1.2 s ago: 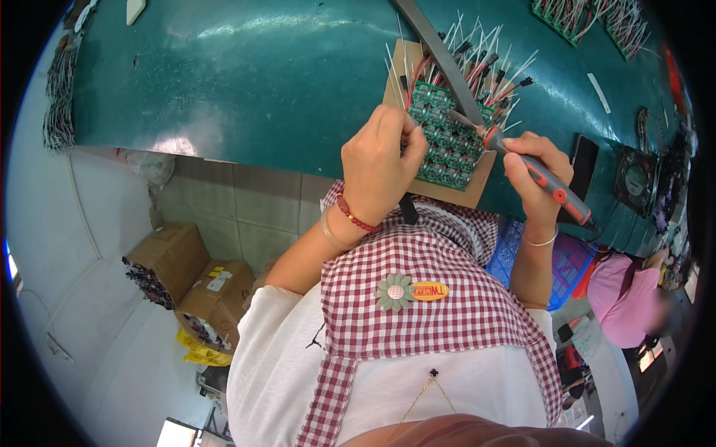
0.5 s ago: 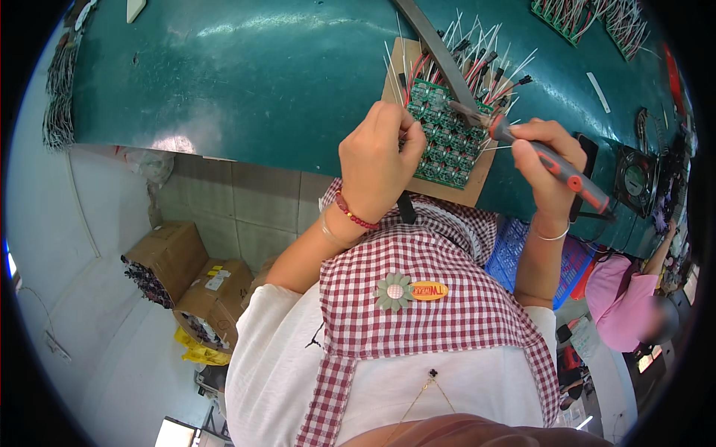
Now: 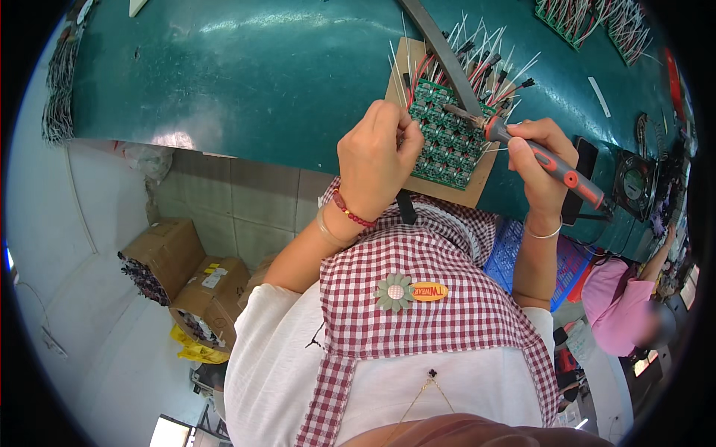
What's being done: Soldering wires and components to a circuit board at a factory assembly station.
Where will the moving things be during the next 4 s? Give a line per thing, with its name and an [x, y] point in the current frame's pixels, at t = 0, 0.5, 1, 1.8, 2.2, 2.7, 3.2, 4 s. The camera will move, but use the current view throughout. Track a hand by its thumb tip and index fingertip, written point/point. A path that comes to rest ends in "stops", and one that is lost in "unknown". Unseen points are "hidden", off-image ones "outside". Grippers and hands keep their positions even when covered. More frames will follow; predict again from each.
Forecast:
grey and red soldering iron: [530, 150] [518, 160] [524, 139] [535, 138] [507, 181] [483, 178] [489, 181] [500, 188]
left hand: [409, 120]/[402, 125] [408, 120]/[399, 124] [408, 114]/[401, 121] [406, 116]/[400, 120] [395, 115]/[385, 119] [406, 115]/[393, 117] [401, 111]/[394, 114] [416, 118]/[411, 118]
right hand: [511, 142]/[511, 131] [500, 146]/[503, 136] [505, 133]/[503, 122] [517, 134]/[515, 120] [487, 179]/[500, 158] [465, 166]/[474, 149] [472, 171]/[482, 155] [487, 178]/[497, 163]

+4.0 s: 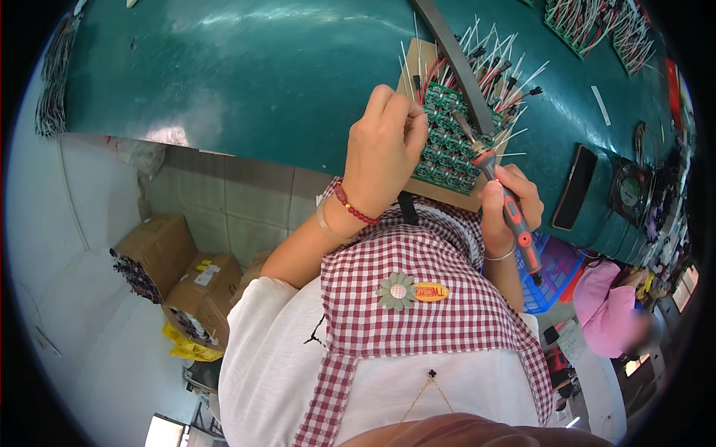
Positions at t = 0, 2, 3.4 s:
grey and red soldering iron: [501, 191] [514, 199] [496, 213]
left hand: [419, 119]/[415, 118] [440, 132]/[436, 129] [452, 120]/[450, 119]
right hand: [488, 181]/[499, 167] [502, 186]/[510, 176] [484, 196]/[496, 185]

